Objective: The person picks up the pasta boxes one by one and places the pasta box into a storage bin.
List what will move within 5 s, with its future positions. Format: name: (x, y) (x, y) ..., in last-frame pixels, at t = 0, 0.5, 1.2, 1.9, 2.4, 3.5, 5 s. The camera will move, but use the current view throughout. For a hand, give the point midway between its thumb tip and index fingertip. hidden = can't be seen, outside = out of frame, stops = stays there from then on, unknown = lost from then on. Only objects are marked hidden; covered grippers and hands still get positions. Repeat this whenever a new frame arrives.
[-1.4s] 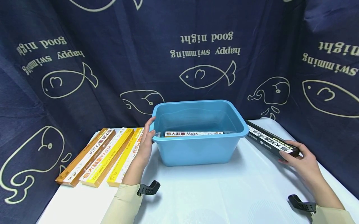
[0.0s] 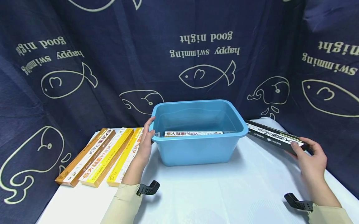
black pasta box: (275, 137) (277, 135) (277, 127) (275, 120) (274, 112) (260, 107) (227, 119)
right hand: (297, 142) (302, 138) (310, 131) (312, 124) (312, 117) (299, 111) (265, 112)

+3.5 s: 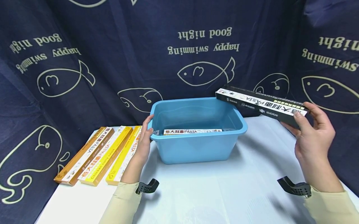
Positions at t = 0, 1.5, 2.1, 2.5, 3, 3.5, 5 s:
black pasta box: (259, 105) (226, 117) (215, 120) (203, 122) (201, 125) (201, 126) hidden
right hand: (299, 109) (265, 109) (252, 108) (237, 108) (226, 110) (222, 114) (224, 122)

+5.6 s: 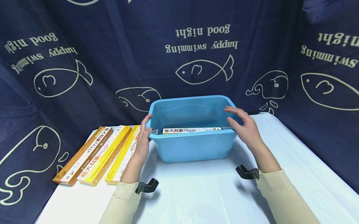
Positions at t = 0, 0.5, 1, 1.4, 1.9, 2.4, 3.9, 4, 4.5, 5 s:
yellow pasta box: (123, 155) (123, 155) (123, 155) (123, 155) (123, 155) (123, 155) (123, 155) (123, 155) (131, 153) (131, 154)
right hand: (228, 114) (233, 113) (237, 116) stops

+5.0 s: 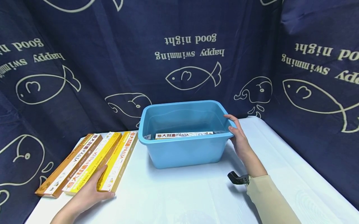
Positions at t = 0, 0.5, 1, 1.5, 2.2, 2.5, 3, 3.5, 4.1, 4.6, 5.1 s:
yellow pasta box: (119, 160) (118, 159) (117, 158) (113, 154) (112, 154) (110, 153) (107, 149) (105, 143) (104, 137) (108, 130) (119, 128)
left hand: (110, 181) (109, 180) (105, 173) (98, 168) (90, 165) (86, 165) (80, 164) (74, 161) (71, 156) (73, 150) (81, 145)

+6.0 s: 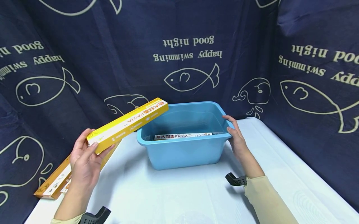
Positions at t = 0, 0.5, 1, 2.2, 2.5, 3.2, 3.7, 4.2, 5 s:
yellow pasta box: (129, 124) (140, 121) (147, 120) (156, 120) (160, 121) (169, 121) (174, 122) (179, 121) (182, 123)
left hand: (93, 135) (104, 128) (113, 123) (126, 113) (131, 110) (146, 108) (152, 109) (157, 110) (156, 113)

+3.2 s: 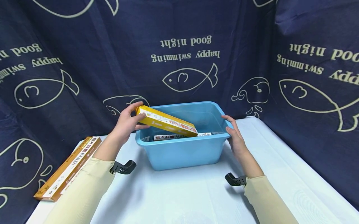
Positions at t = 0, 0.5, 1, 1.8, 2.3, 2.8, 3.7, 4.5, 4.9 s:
yellow pasta box: (167, 122) (172, 123) (178, 122) (181, 123) (182, 133) stops
left hand: (144, 109) (150, 110) (155, 110) (155, 113) (154, 112) (153, 111) (145, 116) (136, 125) (125, 132)

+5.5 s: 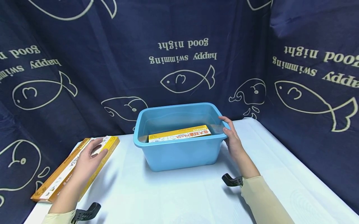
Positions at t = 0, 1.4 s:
left hand: (104, 143) (79, 172)

